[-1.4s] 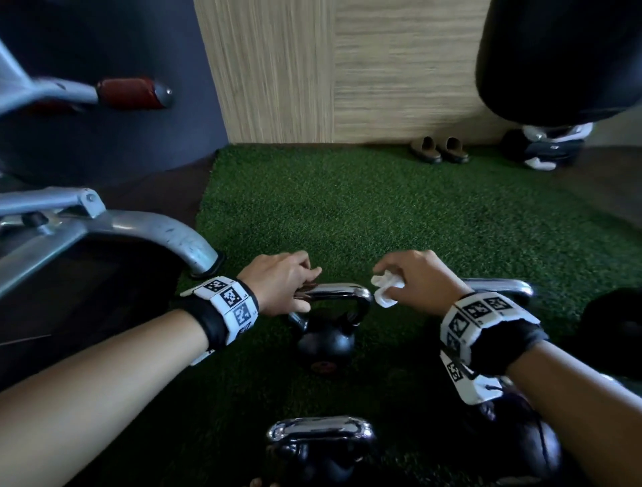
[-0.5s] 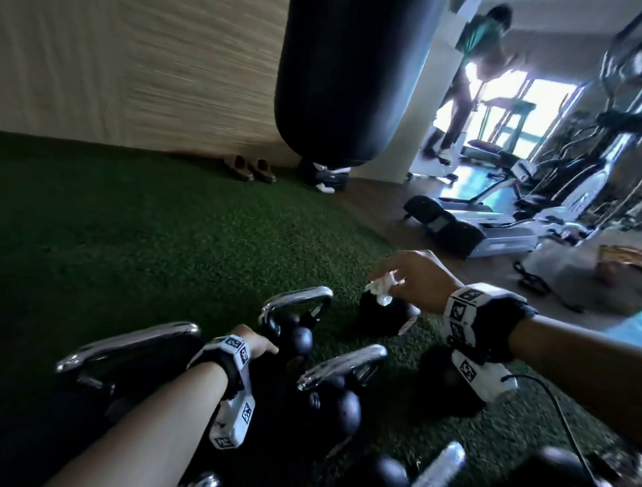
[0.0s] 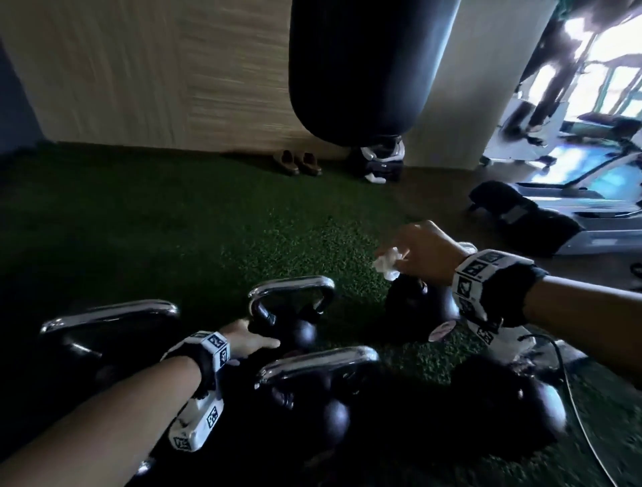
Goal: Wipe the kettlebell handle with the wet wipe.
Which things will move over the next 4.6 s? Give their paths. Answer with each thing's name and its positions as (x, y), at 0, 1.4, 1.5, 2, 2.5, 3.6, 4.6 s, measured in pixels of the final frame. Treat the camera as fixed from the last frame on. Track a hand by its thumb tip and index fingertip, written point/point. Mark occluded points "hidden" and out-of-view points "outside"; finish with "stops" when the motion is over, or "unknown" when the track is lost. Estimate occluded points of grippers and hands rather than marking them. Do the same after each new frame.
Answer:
white wet wipe: (388, 263) (301, 283) (313, 282) (330, 283) (329, 294) (292, 259) (269, 285)
left hand: (279, 339)/(245, 321) (293, 347)/(266, 319) (294, 347)/(267, 317) (291, 347)/(260, 313) (294, 345)/(263, 315) (288, 249)/(296, 252) (263, 280)/(273, 274)
right hand: (389, 261)/(377, 263) (304, 281)/(293, 277) (314, 279)/(306, 275) (331, 278)/(329, 274) (332, 303)/(327, 292) (296, 251)/(306, 242) (306, 323)/(303, 306)

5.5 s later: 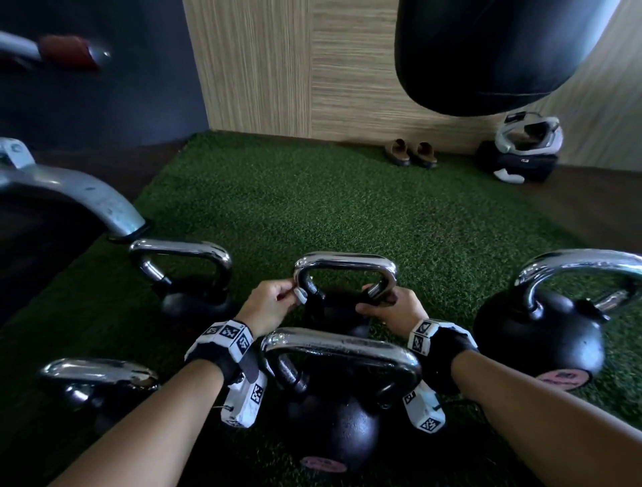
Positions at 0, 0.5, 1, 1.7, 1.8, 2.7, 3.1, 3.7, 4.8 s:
white wet wipe: (299, 293) (317, 277) (336, 277) (339, 245) (337, 248) (346, 308) (342, 309) (332, 234) (358, 272)
left hand: (307, 297)/(309, 297) (320, 275)/(318, 284) (335, 281)/(339, 285) (342, 249)/(342, 241) (338, 252)/(343, 243) (342, 327)/(344, 313) (341, 330)/(343, 321) (327, 241)/(332, 233) (361, 340)/(341, 298)
right hand: (353, 309)/(362, 296) (381, 322)/(386, 321) (350, 308)/(356, 293) (348, 310)/(354, 294) (349, 309)/(354, 293) (357, 312)/(354, 297) (352, 313)/(354, 298) (348, 244)/(340, 224) (353, 272)/(352, 269)

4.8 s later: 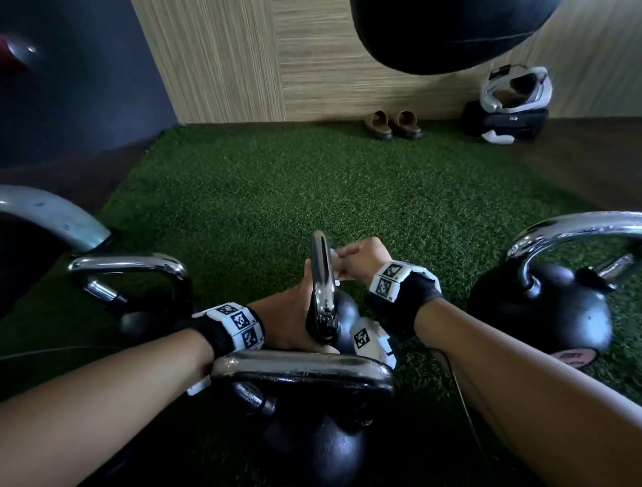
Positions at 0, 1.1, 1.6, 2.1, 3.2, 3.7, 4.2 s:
white wet wipe: (334, 265) (307, 239) (299, 255) (280, 286) (320, 262) (322, 249) (332, 236)
small black kettlebell with chrome handle: (329, 299) (317, 299) (311, 298) (313, 296) (318, 297) stops
left hand: (341, 342)/(320, 295) (333, 327)/(322, 307) (328, 313)/(320, 288) (323, 324)/(320, 304) (331, 337)/(324, 308) (329, 341)/(321, 328) (335, 344)/(334, 324)
right hand: (329, 265)/(327, 262) (315, 241)/(310, 231) (302, 260)/(307, 254) (308, 281)/(299, 280) (316, 278)/(316, 270) (309, 275)/(318, 265) (324, 251)/(330, 249)

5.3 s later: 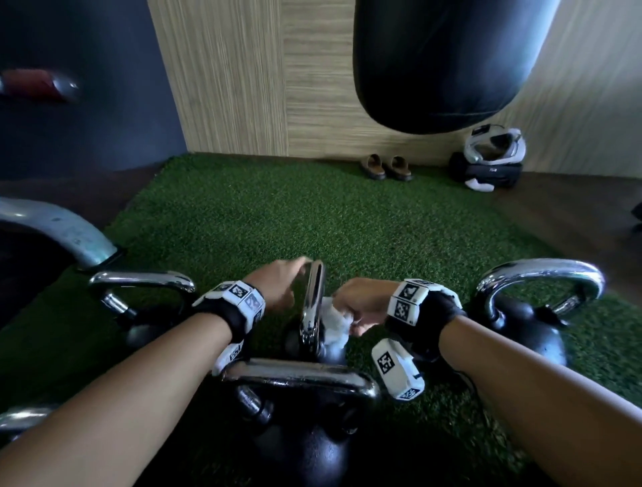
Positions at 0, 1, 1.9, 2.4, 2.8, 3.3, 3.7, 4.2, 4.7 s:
white wet wipe: (335, 323) (356, 276) (333, 336) (332, 370) (369, 383) (388, 397) (385, 409) (326, 327) (300, 335)
small black kettlebell with chrome handle: (314, 321) (325, 319) (313, 350) stops
left hand: (291, 294)/(312, 271) (293, 294)/(282, 296) (230, 439)/(233, 420) (278, 462)/(273, 392) (281, 470)/(271, 397) (282, 466)/(276, 417) (273, 482)/(269, 426) (270, 321)/(292, 321) (292, 333)/(301, 327)
right hand: (337, 313)/(339, 318) (346, 295)/(344, 276) (330, 341)/(310, 324) (337, 370)/(333, 371) (381, 376)/(373, 376) (384, 422)/(395, 403) (368, 430)/(385, 415) (324, 342)/(336, 321) (310, 358)/(323, 314)

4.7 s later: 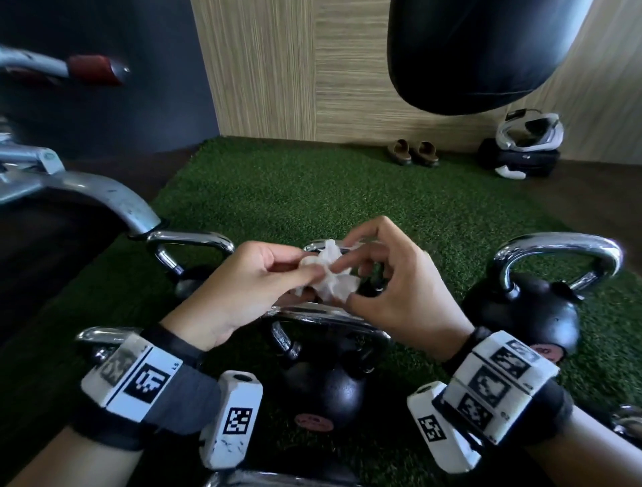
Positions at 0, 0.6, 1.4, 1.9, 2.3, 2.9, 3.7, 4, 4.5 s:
white wet wipe: (329, 273) (320, 309) (256, 323) (263, 340) (296, 311) (311, 302) (321, 300) (321, 322) (326, 394)
medium black kettlebell with chrome handle: (324, 369) (324, 369) (324, 369) (329, 361) (331, 355) stops
left hand: (323, 271)/(329, 269) (314, 308)/(322, 293) (253, 326)/(267, 319) (276, 348)/(276, 363) (307, 309)/(278, 334) (315, 303)/(319, 307) (313, 308)/(318, 301) (317, 327)/(312, 324) (316, 394)/(315, 383)
right hand: (337, 292)/(349, 255) (348, 380)/(362, 363) (345, 379)/(353, 353) (347, 382)/(353, 356) (364, 412)/(354, 404) (329, 370)/(336, 327) stops

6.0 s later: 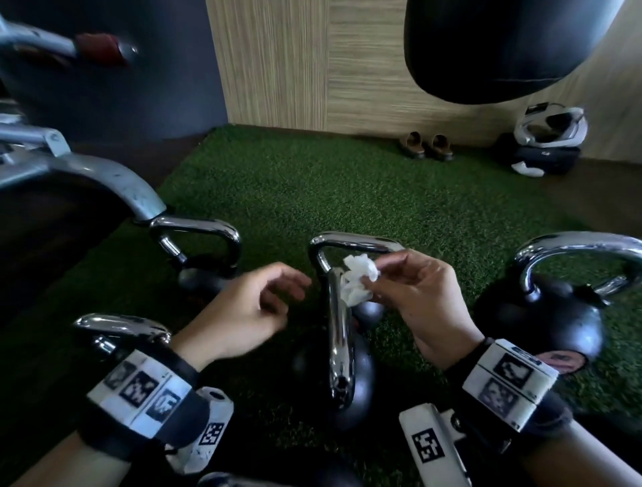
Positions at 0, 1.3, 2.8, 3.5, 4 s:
white wet wipe: (357, 279) (345, 269) (339, 349) (292, 379) (336, 341)
left hand: (287, 321)/(315, 284) (347, 416)/(343, 318) (332, 411)/(349, 357) (324, 421)/(349, 340) (338, 422)/(341, 369)
right hand: (361, 282)/(368, 271) (348, 281)/(348, 268) (340, 357)/(333, 334) (327, 380)/(320, 378) (341, 349)/(327, 332)

